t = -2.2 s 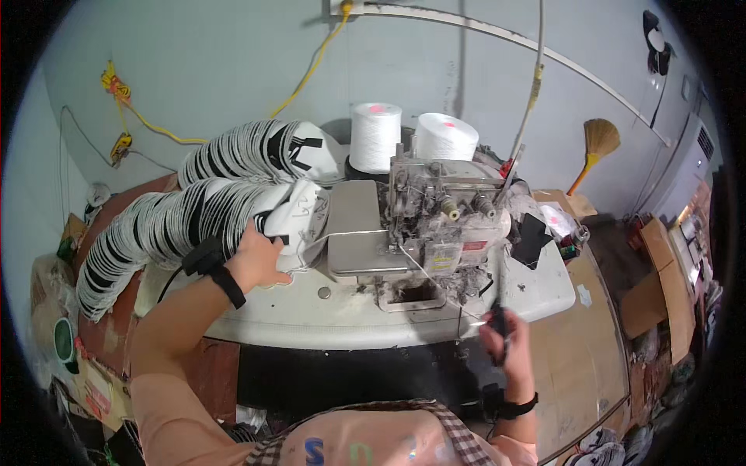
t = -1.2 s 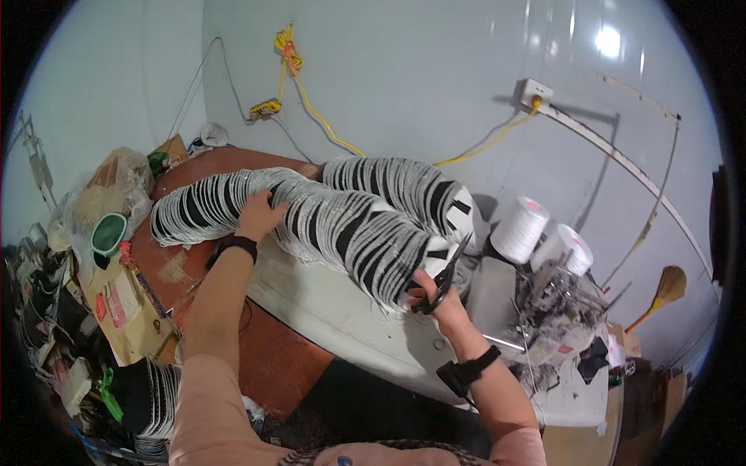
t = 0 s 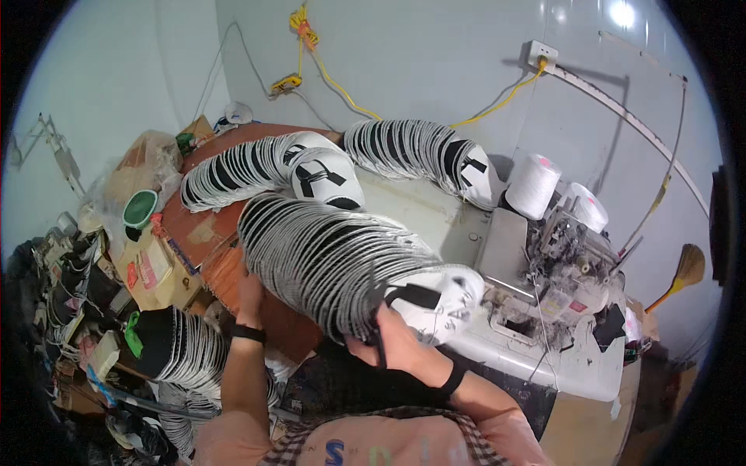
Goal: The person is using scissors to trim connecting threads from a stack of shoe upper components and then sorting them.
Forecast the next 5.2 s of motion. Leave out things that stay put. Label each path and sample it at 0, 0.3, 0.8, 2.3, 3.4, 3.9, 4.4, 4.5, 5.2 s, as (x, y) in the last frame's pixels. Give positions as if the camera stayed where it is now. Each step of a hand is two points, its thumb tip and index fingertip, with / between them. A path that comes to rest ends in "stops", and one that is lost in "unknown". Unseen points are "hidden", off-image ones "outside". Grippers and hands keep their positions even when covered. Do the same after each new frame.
black-handled scissors: (375, 312) (347, 350) (387, 366) (482, 385) (468, 372) (478, 374) (478, 363) (458, 361) (464, 369)
stack of black-and-white shoe uppers: (347, 266) (346, 287) (375, 299) (363, 310) (362, 303) stops
left hand: (263, 260)/(257, 242) (256, 282)/(247, 266) (375, 339)/(375, 312) (360, 373)/(366, 350) (369, 359)/(381, 337) (369, 362)/(358, 358) (380, 371)/(363, 361) (377, 365)/(368, 350) (372, 366)/(355, 364)
right hand: (351, 340)/(360, 302) (352, 368)/(336, 336) (386, 382)/(388, 346) (481, 406)/(496, 389) (478, 395)/(495, 375) (477, 387)/(495, 384) (477, 383)/(497, 380) (463, 376)/(487, 375) (477, 383)/(490, 370)

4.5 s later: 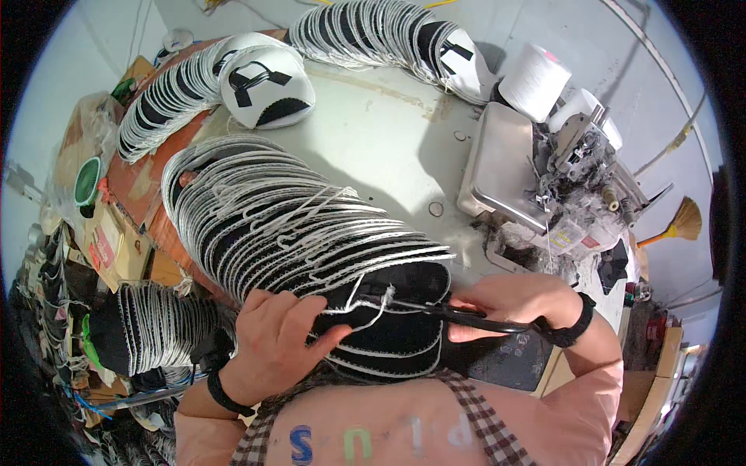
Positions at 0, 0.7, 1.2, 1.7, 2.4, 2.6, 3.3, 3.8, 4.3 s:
black-handled scissors: (445, 312) (453, 327) (451, 333) (446, 314) (456, 298) (405, 289) (486, 312) (475, 323) (469, 309)
left hand: (339, 328)/(323, 316) (334, 329)/(310, 333) (333, 331)/(310, 333) (328, 328)/(301, 331) (321, 324)/(313, 305) (316, 321)/(317, 281) (297, 329)/(295, 322) (311, 333)/(303, 323) (300, 324)/(300, 311)
right hand: (452, 341)/(482, 326) (471, 355)/(487, 325) (461, 352)/(485, 323) (456, 346)/(475, 316) (452, 327)/(490, 312) (387, 308)/(433, 298) (499, 349)/(517, 328) (482, 350)/(501, 322) (479, 336)/(496, 315)

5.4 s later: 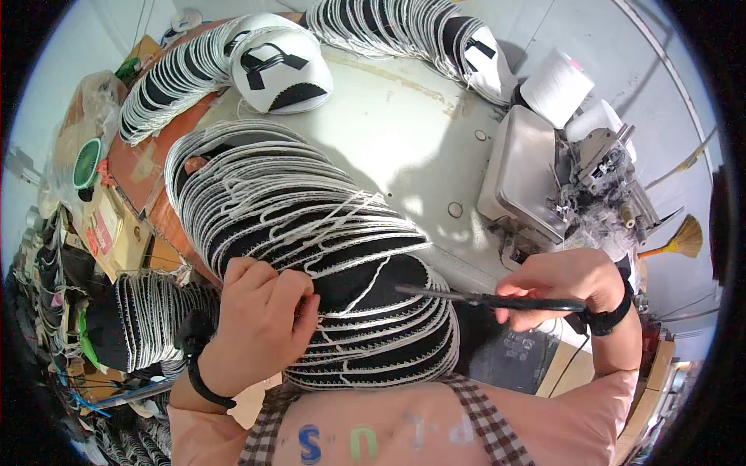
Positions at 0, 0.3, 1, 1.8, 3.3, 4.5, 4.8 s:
black-handled scissors: (490, 301) (453, 289) (467, 294) (487, 284) (422, 285) (429, 271) (463, 292)
left hand: (310, 304)/(309, 296) (303, 303)/(307, 295) (289, 294)/(289, 284) (340, 333)/(305, 300) (295, 315)/(295, 310) (303, 310)/(302, 311) (309, 329)/(312, 332)
right hand: (494, 327)/(528, 311) (443, 315)/(480, 300) (469, 325)/(493, 307) (483, 327)/(484, 296) (428, 333)/(433, 291) (419, 311)/(429, 283) (468, 326)/(483, 302)

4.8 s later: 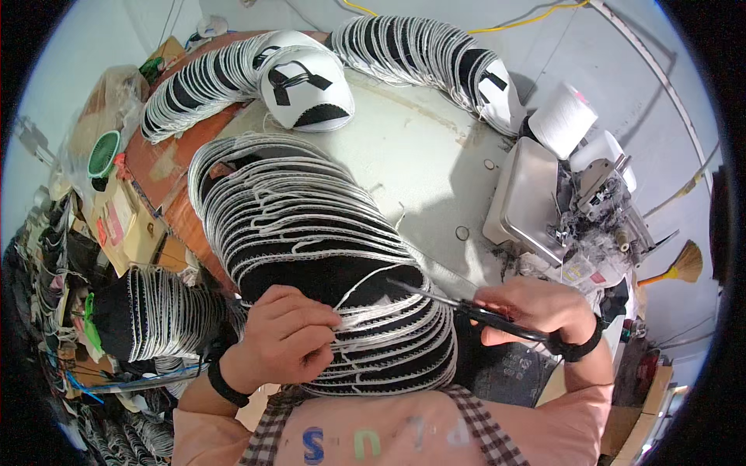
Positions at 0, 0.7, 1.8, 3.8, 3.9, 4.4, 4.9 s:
black-handled scissors: (469, 309) (477, 302) (439, 286) (388, 263) (361, 252) (421, 263) (410, 257)
stack of black-and-white shoe uppers: (323, 259) (322, 253) (310, 255) (293, 248) (293, 247) (295, 246) (289, 247)
left hand: (322, 335)/(326, 337) (288, 290)/(289, 282) (265, 266)/(265, 256) (288, 295)/(260, 247) (292, 294)/(259, 236) (305, 294)/(270, 283) (307, 301)/(276, 263)
right hand: (473, 339)/(486, 319) (482, 337)/(496, 324) (434, 310)/(470, 296) (358, 280)/(412, 276) (345, 279)/(393, 268) (408, 290)/(457, 279) (403, 283)/(457, 278)

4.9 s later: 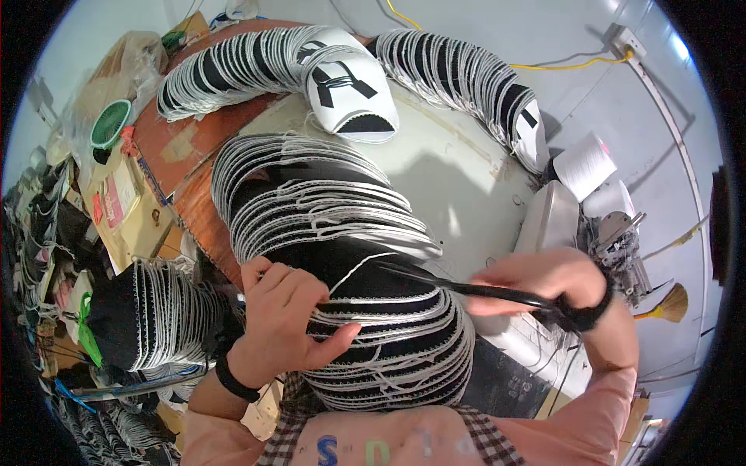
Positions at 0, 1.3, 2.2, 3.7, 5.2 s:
black-handled scissors: (460, 288) (431, 268) (440, 281) (438, 259) (439, 272)
left hand: (356, 325)/(328, 283) (349, 311)/(324, 296) (288, 263)/(287, 252) (317, 285)/(289, 265) (322, 283)/(293, 258)
right hand: (461, 314)/(495, 309) (428, 291)/(478, 293) (433, 307)/(461, 290) (435, 270)/(468, 294) (464, 292)/(463, 312)

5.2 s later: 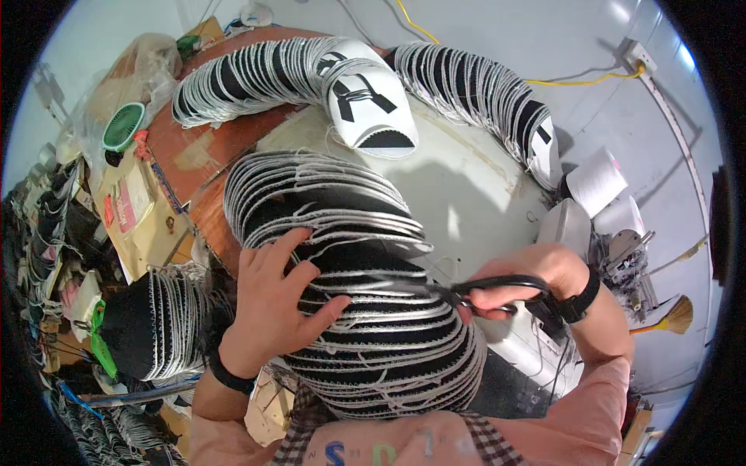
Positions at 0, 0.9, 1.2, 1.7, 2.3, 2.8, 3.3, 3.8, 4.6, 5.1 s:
black-handled scissors: (455, 291) (390, 238) (450, 261) (417, 247) (450, 272) (443, 258) (417, 235) (447, 234) (385, 224) (383, 220)
stack of black-and-white shoe uppers: (354, 282) (353, 282) (344, 281) (344, 282) (341, 281) (341, 282) (336, 278) stops
left hand: (340, 303)/(311, 278) (338, 285)/(317, 241) (329, 281)/(302, 268) (322, 286)/(300, 272) (325, 283)/(302, 262) (321, 279)/(298, 269) (319, 273)/(297, 259) (310, 250)/(287, 220) (309, 252)/(286, 239) (307, 251)/(283, 250)
right hand: (480, 311)/(476, 328) (392, 260)/(434, 281) (451, 274)/(475, 294) (418, 261)/(451, 277) (450, 296)/(487, 284) (438, 279)/(480, 276) (415, 257)/(460, 267) (454, 264)/(488, 256) (371, 239)/(422, 257) (380, 231)/(422, 259)

